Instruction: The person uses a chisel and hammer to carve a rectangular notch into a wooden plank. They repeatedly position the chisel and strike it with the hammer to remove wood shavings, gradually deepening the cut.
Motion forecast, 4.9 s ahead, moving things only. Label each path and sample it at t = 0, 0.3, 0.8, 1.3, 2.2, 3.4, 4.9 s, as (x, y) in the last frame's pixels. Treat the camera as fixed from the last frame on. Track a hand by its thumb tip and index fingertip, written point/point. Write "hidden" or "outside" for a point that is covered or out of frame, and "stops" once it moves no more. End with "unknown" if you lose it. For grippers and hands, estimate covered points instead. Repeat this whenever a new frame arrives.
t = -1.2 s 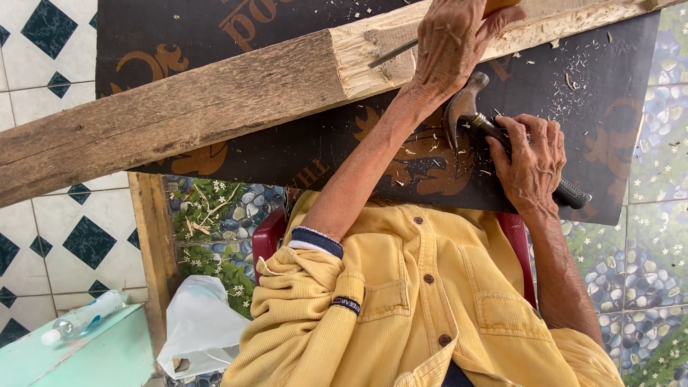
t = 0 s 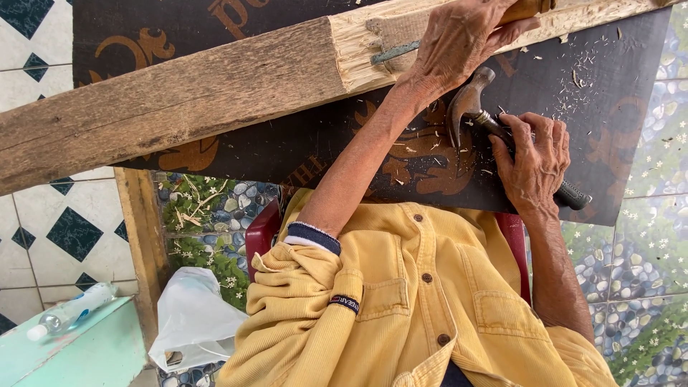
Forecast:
wood-handled chisel: (462, 30) (463, 29) (460, 20) (458, 24) (454, 28) (450, 24) (452, 36)
claw hammer with black handle: (511, 145) (512, 146) (513, 146) (559, 80) (565, 78) (571, 81) (551, 101)
left hand: (532, 23)/outside (531, 23)/outside (507, 10)/outside (499, 21)/outside (502, 24)/outside (497, 18)/outside (485, 21)/outside
right hand: (493, 133)/(507, 116) (493, 133)/(507, 117) (503, 145)/(515, 135) (560, 71)/(550, 56) (566, 66)/(551, 62) (569, 64)/(556, 58) (548, 102)/(549, 83)

